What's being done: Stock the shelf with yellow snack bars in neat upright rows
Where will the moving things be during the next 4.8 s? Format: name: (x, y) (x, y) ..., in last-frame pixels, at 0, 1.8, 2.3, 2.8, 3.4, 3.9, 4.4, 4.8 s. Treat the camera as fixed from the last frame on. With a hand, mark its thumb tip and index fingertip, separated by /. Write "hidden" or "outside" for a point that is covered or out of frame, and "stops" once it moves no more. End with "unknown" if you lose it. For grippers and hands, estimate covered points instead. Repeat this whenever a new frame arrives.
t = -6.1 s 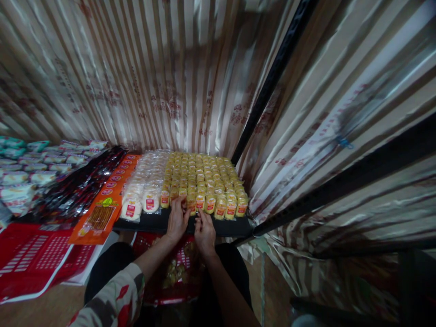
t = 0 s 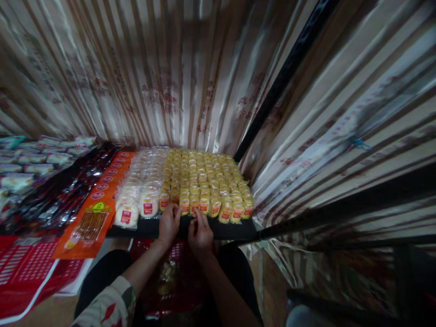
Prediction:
yellow snack bar with red label: hidden hidden hidden hidden (171, 268) (170, 260) (163, 232) (169, 206)

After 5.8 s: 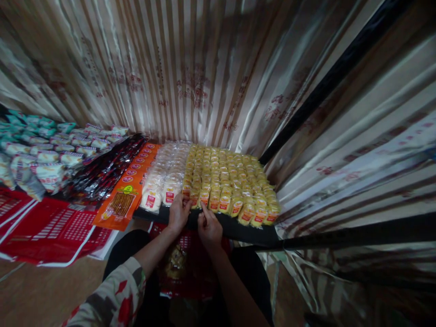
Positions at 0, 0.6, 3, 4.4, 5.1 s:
right hand: (203, 215)/(202, 202) (202, 217)/(201, 203) (186, 253)/(183, 258) (196, 213)/(190, 199) (194, 216)/(193, 200)

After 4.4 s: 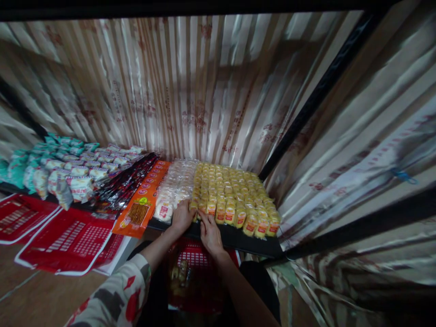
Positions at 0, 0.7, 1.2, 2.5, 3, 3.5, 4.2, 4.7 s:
left hand: (193, 209)/(191, 204) (193, 211)/(192, 206) (193, 212)/(193, 207) (182, 274)/(181, 275) unknown
right hand: (204, 223)/(199, 210) (202, 226)/(201, 211) (201, 225)/(200, 210) (190, 274)/(186, 273) (188, 288)/(183, 290) (182, 284)/(179, 282) (193, 261)/(192, 262) (205, 260)/(206, 263)

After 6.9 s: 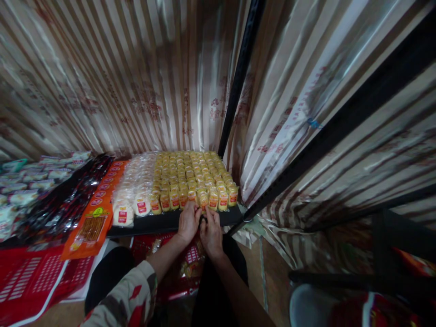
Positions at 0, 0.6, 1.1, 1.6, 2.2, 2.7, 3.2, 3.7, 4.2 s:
left hand: (198, 210)/(199, 209) (199, 204)/(199, 208) (200, 208)/(200, 208) (172, 245)/(175, 247) (168, 276)/(169, 275) (170, 279)/(171, 271) (168, 275)/(170, 270) (162, 260)/(164, 257) (167, 248)/(166, 254)
right hand: (205, 221)/(205, 205) (205, 220)/(203, 204) (205, 222)/(203, 208) (182, 251)/(177, 250) unknown

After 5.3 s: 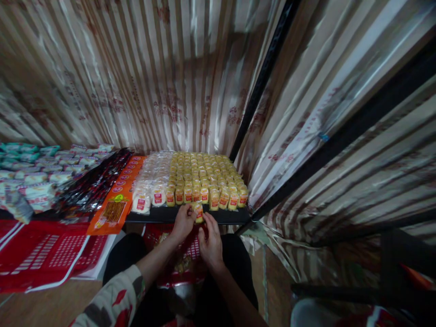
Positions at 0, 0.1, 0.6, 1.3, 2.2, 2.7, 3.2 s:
yellow snack bar with red label: (198, 212) (200, 205) (205, 200) stops
left hand: (195, 212)/(196, 209) (197, 206)/(198, 202) (202, 201)/(201, 196) (203, 200)/(203, 201) (201, 226)/(206, 224) (193, 233)/(197, 231) (182, 216)/(189, 211)
right hand: (203, 229)/(202, 215) (205, 226)/(203, 212) (215, 218)/(213, 206) (216, 216)/(214, 203) (216, 220)/(212, 204) (214, 218)/(210, 203) (212, 203)/(209, 195)

